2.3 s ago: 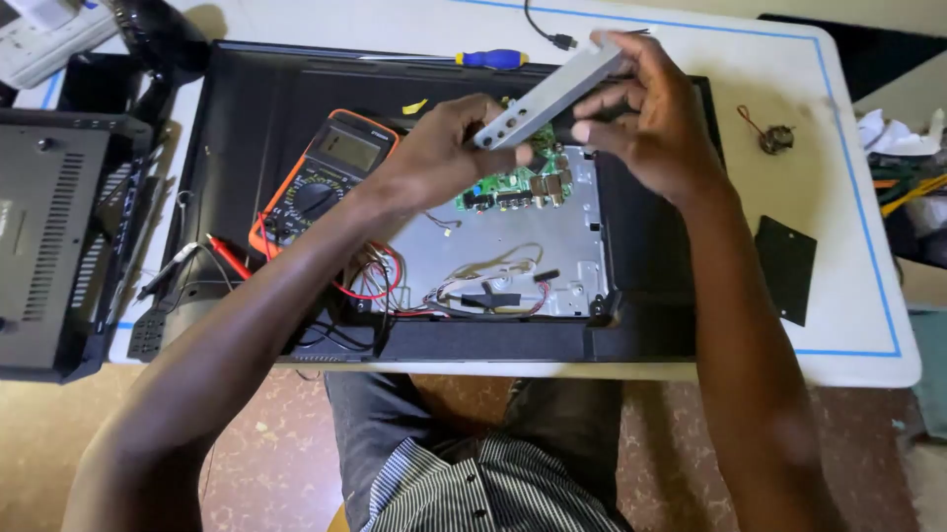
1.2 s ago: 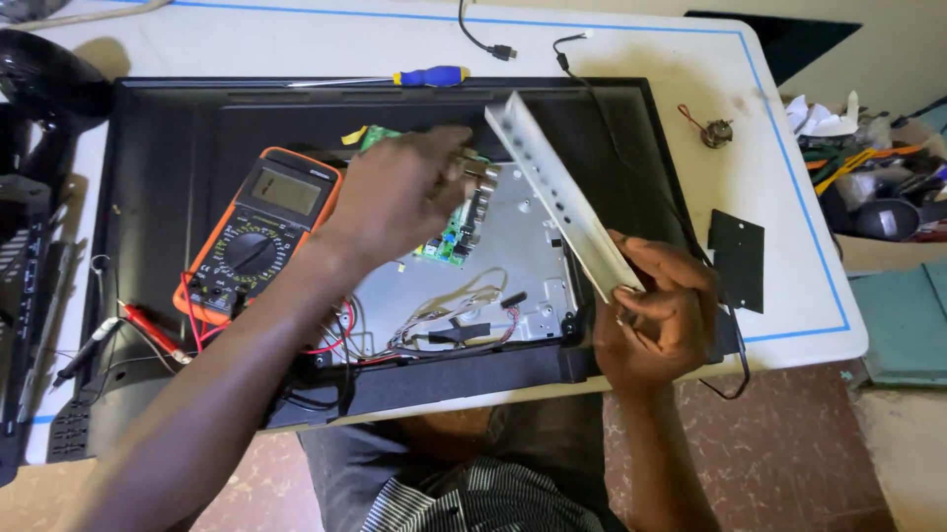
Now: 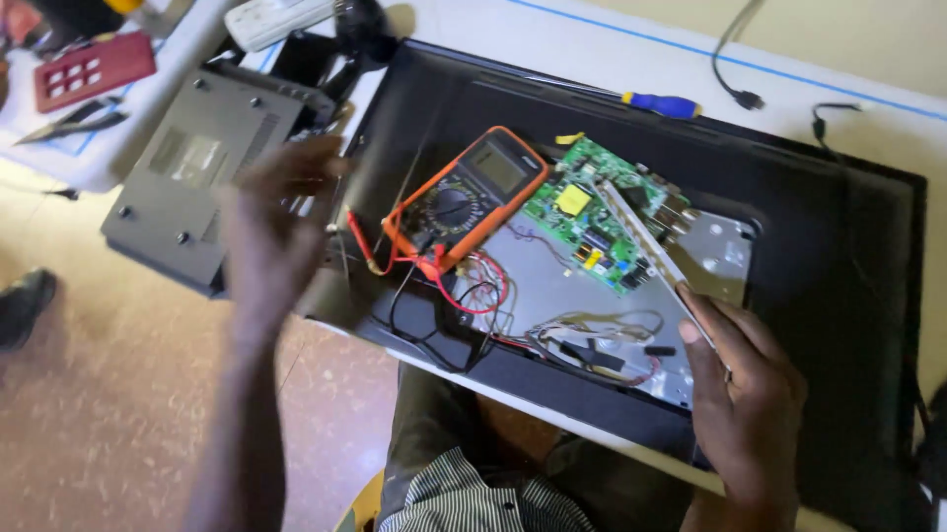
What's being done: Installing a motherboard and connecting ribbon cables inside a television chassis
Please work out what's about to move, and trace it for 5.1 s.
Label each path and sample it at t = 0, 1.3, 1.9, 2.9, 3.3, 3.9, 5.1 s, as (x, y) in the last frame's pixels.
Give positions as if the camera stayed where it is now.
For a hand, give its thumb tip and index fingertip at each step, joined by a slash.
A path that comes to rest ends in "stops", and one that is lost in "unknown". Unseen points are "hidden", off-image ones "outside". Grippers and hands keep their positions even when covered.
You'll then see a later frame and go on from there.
metal bracket with round holes: (663, 273) (646, 244) (547, 250) stops
metal bracket with slots: hidden (392, 137) (698, 256) (845, 356) (838, 357) (822, 349) (748, 293)
green motherboard: (604, 211) (604, 211) (604, 211) (622, 211) (630, 251) (634, 254) (625, 254)
left hand: (339, 176)/(344, 142) (374, 193)/(378, 192) (634, 311)/(647, 291) (661, 282)/(647, 176) (616, 311)/(699, 211) (660, 256)/(700, 211) (719, 266)/(773, 250)
right hand: (690, 327)/(685, 290) (659, 329)/(661, 289) (723, 364)/(726, 318) (825, 365)/(849, 367) (815, 358)/(841, 373) (822, 374)/(824, 356) (745, 319)/(755, 313)

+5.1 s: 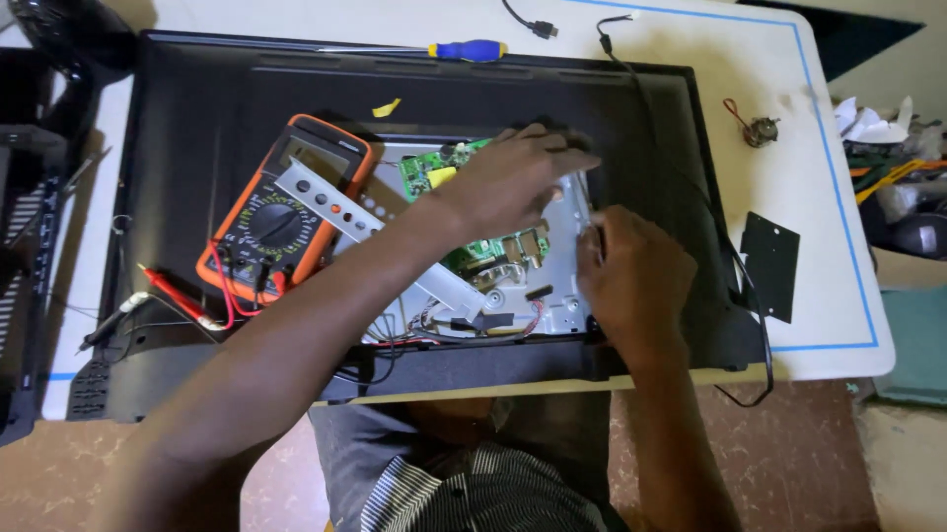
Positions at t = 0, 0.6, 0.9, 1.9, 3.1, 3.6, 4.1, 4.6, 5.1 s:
metal bracket with round holes: (380, 241) (380, 241) (380, 241) (380, 241) (380, 241) (380, 241) (380, 241) (380, 241) (408, 246)
metal bracket with slots: (583, 214) (593, 218) (594, 217) (594, 225) (618, 232) (612, 234) (620, 243) (588, 248) (583, 256)
green motherboard: (471, 210) (471, 210) (471, 210) (471, 210) (471, 210) (471, 210) (471, 210) (472, 201) (479, 184)
left hand: (551, 199)/(588, 169) (558, 191)/(583, 167) (554, 187)/(581, 171) (544, 162)/(586, 168) (549, 171)/(590, 170) (546, 166)/(582, 170) (529, 168)/(561, 78) (475, 189)/(455, 148) (492, 173)/(468, 116)
right hand: (589, 238)/(595, 229) (579, 250)/(583, 221) (579, 251)/(584, 233) (587, 247)/(589, 234) (599, 312)/(605, 312) (605, 314)/(602, 312) (602, 320)/(602, 313) (579, 308)/(580, 300) (521, 300)/(520, 304)

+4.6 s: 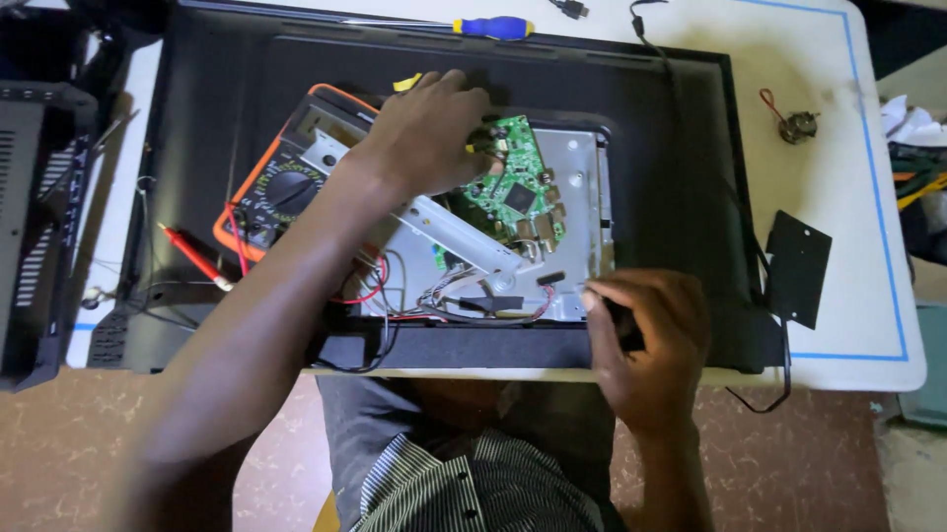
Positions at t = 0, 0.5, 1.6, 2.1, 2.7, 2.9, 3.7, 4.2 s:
metal bracket with round holes: (417, 211) (418, 220) (396, 278) stops
green motherboard: (488, 180) (495, 163) (521, 189) (510, 215) (519, 226) (522, 230) (526, 232) (528, 236)
dark sleeved cable with black connector: (491, 313) (478, 312) (444, 373) (458, 354) (489, 336) stops
white ribbon cable: (462, 278) (455, 288) (430, 385) (452, 346) (479, 304) stops
left hand: (492, 168)/(475, 124) (510, 151)/(489, 91) (525, 135)/(527, 113) (516, 156)/(534, 135) (523, 171)/(538, 156) (540, 183)/(548, 169) (566, 193)/(544, 185) (565, 191)/(553, 171)
right hand: (590, 293)/(591, 285) (531, 281)/(529, 285) (442, 428)/(440, 436) (483, 395)/(485, 391) (598, 308)/(621, 258) (603, 308)/(608, 257) stops

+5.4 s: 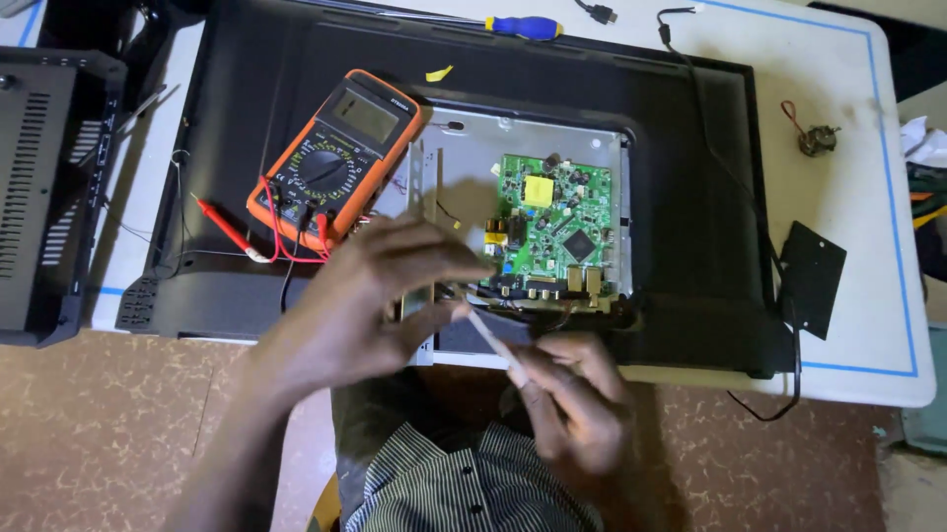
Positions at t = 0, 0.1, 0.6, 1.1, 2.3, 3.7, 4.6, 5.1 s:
green motherboard: (550, 229) (550, 229) (550, 229) (550, 229) (550, 229) (550, 229) (555, 233) (548, 147)
dark sleeved cable with black connector: (518, 313) (516, 314) (510, 315) (504, 312) (521, 218) (543, 220) (535, 221) (552, 223)
white ribbon cable: (491, 337) (501, 322) (512, 201) stops
left hand: (474, 321)/(496, 279) (487, 350)/(519, 288) (438, 238)/(434, 161) (433, 254)/(472, 236) (480, 232)/(493, 201) (512, 243)/(498, 207) (577, 190)/(523, 161) (563, 82)/(542, 82)
right hand: (516, 372)/(513, 347) (540, 344)/(536, 318) (575, 308)/(564, 291) (555, 288)/(561, 279) (582, 206)/(573, 203) (598, 195)/(594, 191) (612, 172)/(603, 172) (602, 153)/(585, 149)

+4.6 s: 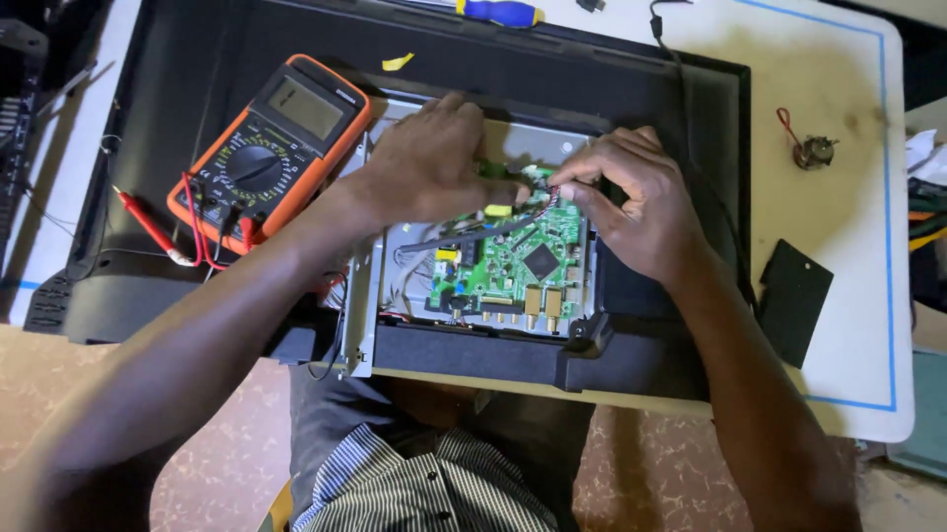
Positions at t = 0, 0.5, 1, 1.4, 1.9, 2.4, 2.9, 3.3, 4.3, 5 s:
green motherboard: (507, 244) (491, 153) (480, 142) stops
left hand: (529, 200)/(474, 164) (503, 82)/(484, 80) (484, 65)/(477, 83) (476, 67)/(475, 79) (475, 75)/(472, 81) (467, 75)/(471, 103) (466, 79)/(467, 101) (465, 81)/(468, 103) stops
right hand: (564, 184)/(557, 182) (540, 167)/(517, 162) (531, 162)/(527, 147) (528, 158)/(521, 163) (517, 157)/(513, 160) (520, 163)/(520, 165) (516, 161)/(524, 160) (518, 159)/(523, 160) (517, 157)/(521, 154) (517, 161)/(520, 151)

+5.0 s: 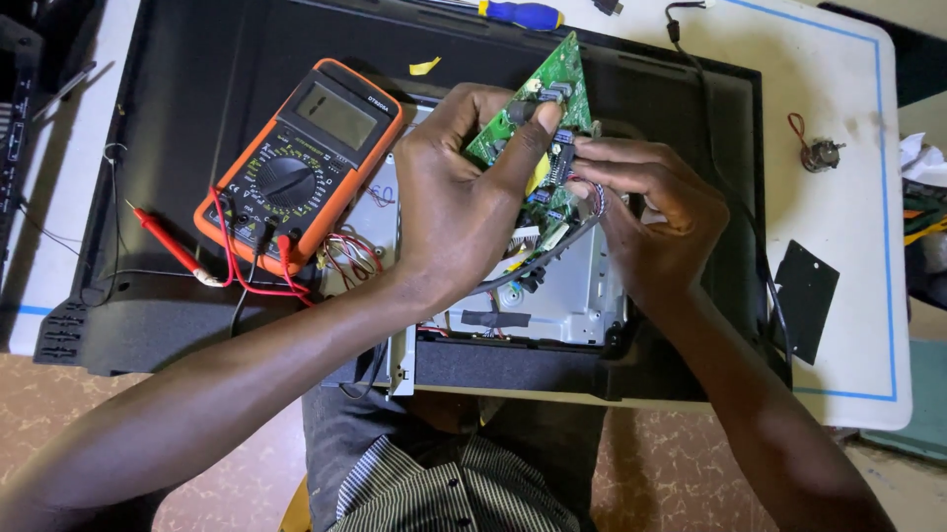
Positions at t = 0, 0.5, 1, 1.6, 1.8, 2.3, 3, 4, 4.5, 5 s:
metal bracket with slots: (607, 288) (607, 288) (607, 288) (607, 288) (607, 288) (607, 288) (607, 288) (607, 288) (645, 260) (655, 281)
green motherboard: (545, 163) (547, 163) (546, 166) (544, 167) (550, 166) (563, 156) (562, 185) (530, 205) (508, 199) (517, 199)
dark sleeved cable with black connector: (545, 259) (544, 259) (546, 261) (546, 260) (548, 259) (545, 263) (521, 267) (491, 264) (491, 264) hidden
left hand: (548, 108)/(538, 131) (552, 113)/(550, 125) (551, 114)/(544, 136) (551, 118)/(560, 115) (557, 123)/(561, 122) (570, 137)/(577, 137) (570, 130)/(558, 126) (534, 199)/(504, 108) (517, 173)/(507, 107) (587, 274)/(638, 291)
right hand: (573, 179)/(580, 169) (569, 176)/(585, 169) (576, 177)/(585, 174) (576, 170)/(587, 171) (586, 164)/(587, 162) (578, 161)/(598, 163) (594, 179)/(595, 151) (641, 194)/(650, 147) (630, 227)/(644, 143) (621, 225)/(623, 162)

